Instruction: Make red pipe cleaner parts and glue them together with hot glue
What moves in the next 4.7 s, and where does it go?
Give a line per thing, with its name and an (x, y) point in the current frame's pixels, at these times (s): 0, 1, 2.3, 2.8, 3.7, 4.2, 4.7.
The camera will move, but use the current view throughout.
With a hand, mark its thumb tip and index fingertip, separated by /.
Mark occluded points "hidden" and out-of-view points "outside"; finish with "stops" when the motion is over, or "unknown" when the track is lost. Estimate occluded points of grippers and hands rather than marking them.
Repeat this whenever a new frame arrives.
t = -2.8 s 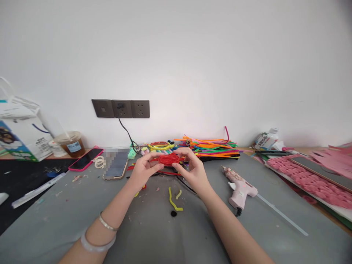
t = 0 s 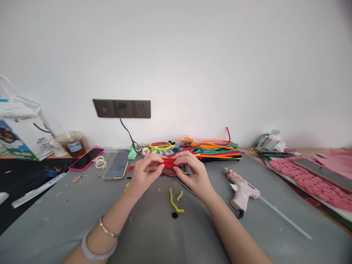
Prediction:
right hand: (175, 166)/(175, 168) (176, 169)/(175, 160) (175, 167)/(177, 166) (175, 168)/(177, 171) (175, 169)/(178, 172) stops

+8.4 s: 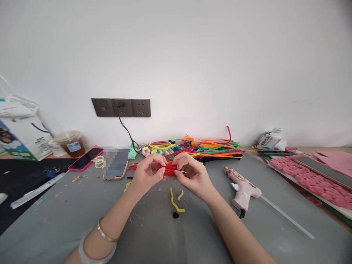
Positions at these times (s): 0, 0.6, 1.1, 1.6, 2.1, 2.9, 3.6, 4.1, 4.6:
red pipe cleaner craft piece: (170, 169) (170, 169) (170, 169) (169, 164) (168, 163) (169, 173) (174, 162) (169, 163) (165, 164)
left hand: (166, 168)/(164, 168) (166, 168)/(165, 168) (166, 168)/(165, 168) (168, 166)/(163, 155) (168, 168)/(166, 156) (169, 164)/(163, 164) (173, 171)/(168, 159) (169, 168)/(167, 157) (168, 168)/(164, 159)
right hand: (176, 170)/(180, 173) (175, 170)/(180, 174) (175, 171)/(179, 173) (177, 163)/(180, 154) (173, 166)/(171, 153) (172, 169)/(168, 164) (179, 159)/(180, 156) (175, 161)/(172, 161) (176, 158)/(168, 167)

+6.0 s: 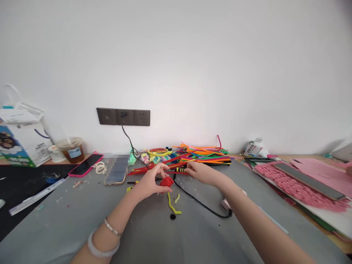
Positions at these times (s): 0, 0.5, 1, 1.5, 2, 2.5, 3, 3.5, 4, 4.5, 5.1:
red pipe cleaner craft piece: (167, 182) (162, 178) (145, 161) (153, 162) (167, 189) (166, 187) (166, 177) (153, 159) (154, 160) stops
black and yellow snips: (177, 169) (206, 157) (223, 162) (247, 169) (215, 201) (216, 199) (201, 190) (176, 167) (178, 172) stops
left hand: (173, 191)/(169, 171) (169, 185)/(165, 169) (149, 156)/(141, 154) (158, 164)/(149, 158) (175, 204)/(172, 191) (170, 197)/(175, 187) (170, 185)/(171, 177) (153, 159)/(154, 154) (155, 162)/(156, 154) stops
right hand: (183, 171)/(189, 175) (211, 159)/(233, 161) unknown

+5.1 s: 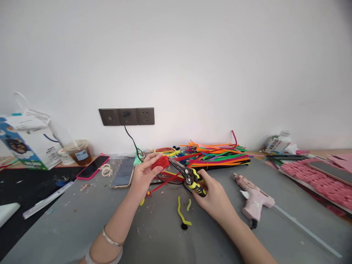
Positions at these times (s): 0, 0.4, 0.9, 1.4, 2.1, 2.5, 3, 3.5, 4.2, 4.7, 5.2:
left hand: (162, 166)/(162, 155) (166, 169)/(162, 151) (166, 170)/(163, 159) (166, 172)/(163, 162) (166, 172)/(158, 156) (167, 172)/(156, 164) (166, 172)/(156, 165) (165, 168)/(157, 162) stops
right hand: (194, 189)/(194, 180) (195, 188)/(195, 178) (198, 186)/(197, 171) (197, 191)/(193, 175) (198, 188)/(195, 174) (198, 188)/(195, 176) (199, 187)/(196, 176) (198, 187)/(196, 171) (199, 186)/(197, 172) (199, 185)/(199, 175) (197, 189)/(193, 173)

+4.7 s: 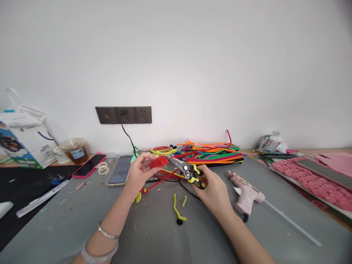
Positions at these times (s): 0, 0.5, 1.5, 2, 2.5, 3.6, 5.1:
left hand: (161, 167)/(154, 161) (160, 166)/(154, 160) (160, 167)/(151, 165) (161, 166)/(154, 161) (163, 168)/(154, 163) (159, 164)/(155, 160) (163, 168)/(156, 153)

